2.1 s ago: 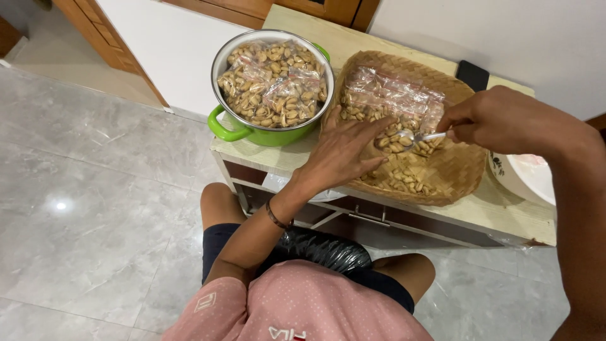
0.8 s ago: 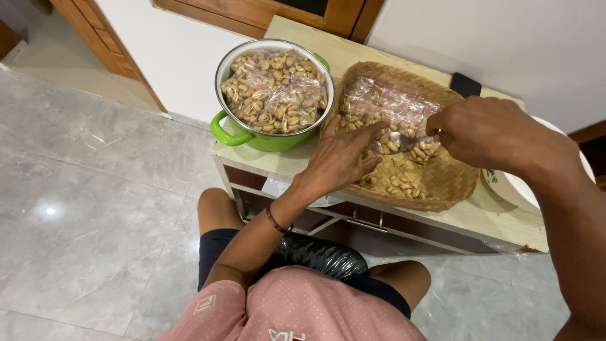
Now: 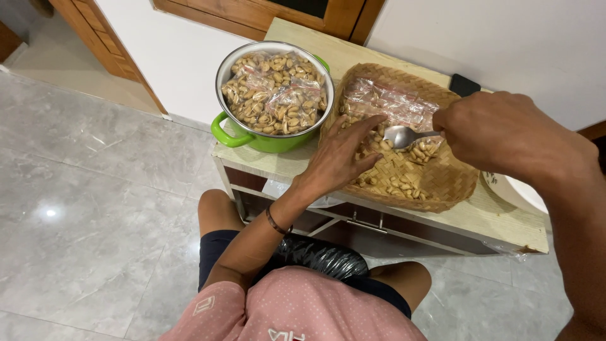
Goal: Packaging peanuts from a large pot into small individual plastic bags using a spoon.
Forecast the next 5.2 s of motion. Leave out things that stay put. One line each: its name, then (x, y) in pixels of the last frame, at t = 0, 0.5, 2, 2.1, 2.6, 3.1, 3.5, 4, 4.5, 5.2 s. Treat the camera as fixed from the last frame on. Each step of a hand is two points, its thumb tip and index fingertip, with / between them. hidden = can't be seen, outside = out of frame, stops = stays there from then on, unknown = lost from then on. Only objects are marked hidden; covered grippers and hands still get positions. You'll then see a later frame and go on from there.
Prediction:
metal spoon: (416, 135) (408, 132) (386, 110) (380, 110) (407, 108) (399, 120) (429, 165) (414, 183) (434, 146) (436, 127)
small clear zip bag for peanuts: (373, 142) (371, 141) (370, 135) (372, 135) (374, 139) (371, 136) (369, 130) (369, 134) (372, 143) (367, 140)
left hand: (382, 159)/(384, 116) (380, 156)/(382, 112) (376, 153)/(368, 92) (374, 153)/(368, 93) (385, 162)/(380, 116) (377, 154)/(379, 118) (379, 152)/(374, 108) (380, 154)/(375, 108) (383, 160)/(383, 115) (382, 156)/(377, 110)
right hand: (466, 130)/(462, 149) (463, 133)/(449, 140) (375, 146)/(378, 149) (376, 149)/(377, 152) (392, 142)/(391, 143) (409, 136)/(404, 141) (467, 166)/(445, 169) (440, 183)/(431, 181) (473, 145)/(459, 140) (471, 141)/(469, 137)

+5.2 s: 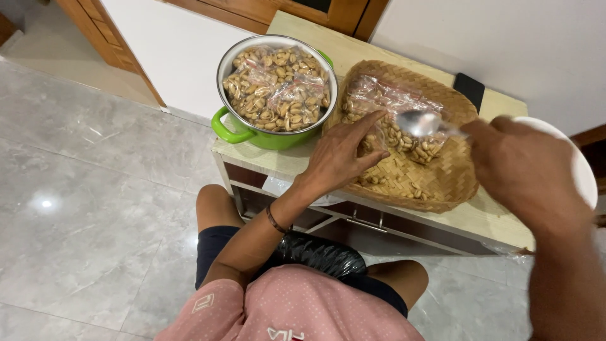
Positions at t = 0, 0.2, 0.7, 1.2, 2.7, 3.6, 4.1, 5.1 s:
metal spoon: (443, 128) (393, 176) (383, 183) stops
small clear zip bag for peanuts: (373, 140) (373, 139) (379, 144) (376, 144) (373, 129) (376, 118) stops
left hand: (386, 156)/(383, 109) (385, 157)/(387, 113) (380, 160)/(390, 115) (381, 155)/(382, 131) (377, 133)/(374, 104) (379, 135)/(375, 111) (377, 132)/(379, 115) (374, 131)/(377, 119)
right hand: (478, 143)/(475, 138) (419, 189)/(404, 182) (371, 160)/(381, 144) (386, 149)/(386, 141) (392, 128)/(391, 122) (512, 179)/(533, 147) (500, 179)/(501, 180) (500, 179)/(506, 171)

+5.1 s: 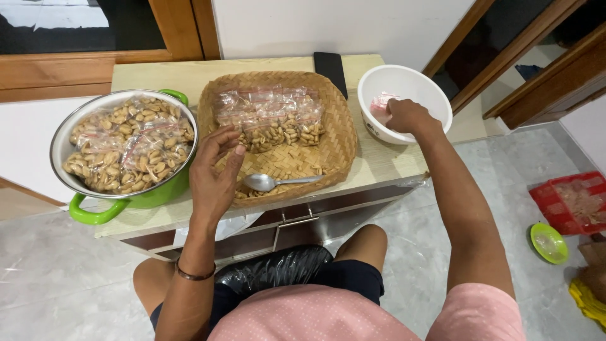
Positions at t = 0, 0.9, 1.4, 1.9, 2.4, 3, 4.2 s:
small clear zip bag for peanuts: (382, 111) (312, 128) (251, 142) (248, 146) (250, 150) (259, 152) (259, 149)
left hand: (241, 146)/(239, 133) (258, 156)/(251, 135) (242, 151)/(248, 152) (238, 149)/(238, 132) (268, 165)/(245, 127) (274, 167)/(258, 133) (266, 160)/(252, 129)
right hand: (390, 126)/(391, 117) (302, 123)/(304, 126) (250, 129)/(252, 127) (255, 136)/(254, 136) (252, 147)/(260, 147) (270, 146)/(265, 152) (271, 137)/(270, 147)

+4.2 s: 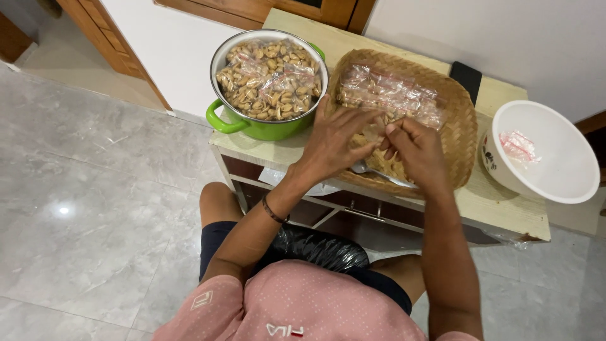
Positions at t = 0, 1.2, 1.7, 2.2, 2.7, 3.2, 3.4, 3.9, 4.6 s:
metal spoon: (379, 173) (411, 176) (397, 163) (385, 171) (415, 163) (417, 139) (406, 138) (400, 136) (418, 121)
left hand: (377, 146)/(383, 112) (387, 152)/(388, 107) (385, 149)/(382, 102) (383, 148)/(383, 104) (385, 156)/(387, 107) (383, 159)/(391, 111) (383, 162)/(395, 113) (385, 157)/(386, 109) (386, 152)/(385, 106)
right hand: (392, 127)/(385, 136) (437, 174)/(423, 179) (414, 163)/(410, 168) (398, 171)/(393, 172) (442, 160)/(428, 159) (445, 132)/(435, 136) (431, 129)/(418, 134) (424, 127)/(410, 128) (466, 109)/(433, 114)

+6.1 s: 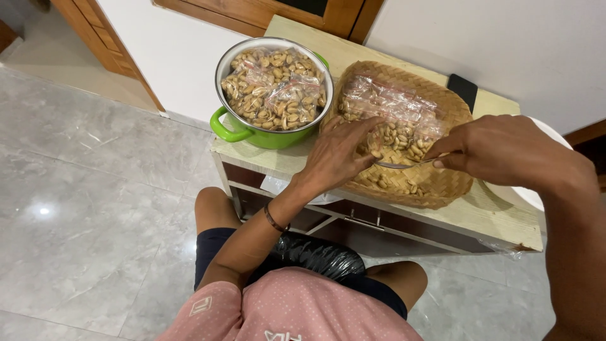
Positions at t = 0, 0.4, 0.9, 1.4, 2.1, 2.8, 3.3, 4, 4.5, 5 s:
metal spoon: (415, 165) (425, 145) (395, 153) (372, 162) (427, 165) (418, 126) (377, 182) stops
small clear zip bag for peanuts: (372, 143) (372, 143) (364, 130) (364, 132) (367, 138) (368, 143) (376, 135) (393, 149) (389, 152) (386, 148)
left hand: (383, 160)/(385, 118) (381, 159)/(385, 120) (376, 147)/(368, 103) (377, 152)/(372, 109) (379, 156)/(376, 110) (376, 160)/(380, 117) (381, 154)/(387, 111) (386, 160)/(396, 129) (385, 167)/(394, 135) (376, 162)/(387, 129)
right hand: (444, 159)/(431, 159) (449, 145)/(444, 142) (415, 152)/(403, 152) (386, 163)/(375, 160) (462, 160)/(444, 161) (458, 127)/(452, 135) (401, 177)/(392, 173) (401, 155)/(407, 147) (400, 156)/(413, 130) (390, 163)/(405, 124)

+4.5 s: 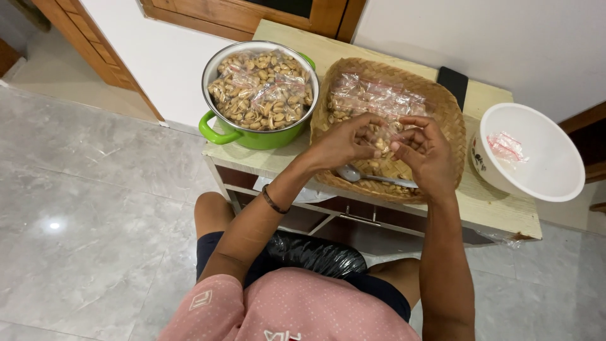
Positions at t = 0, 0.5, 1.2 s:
small clear zip bag for peanuts: (383, 142) (379, 139) (363, 127)
left hand: (379, 158)/(387, 125) (370, 153)/(379, 120) (356, 114)/(358, 108)
right hand: (393, 146)/(405, 119) (384, 153)/(397, 113) (413, 139)/(421, 119)

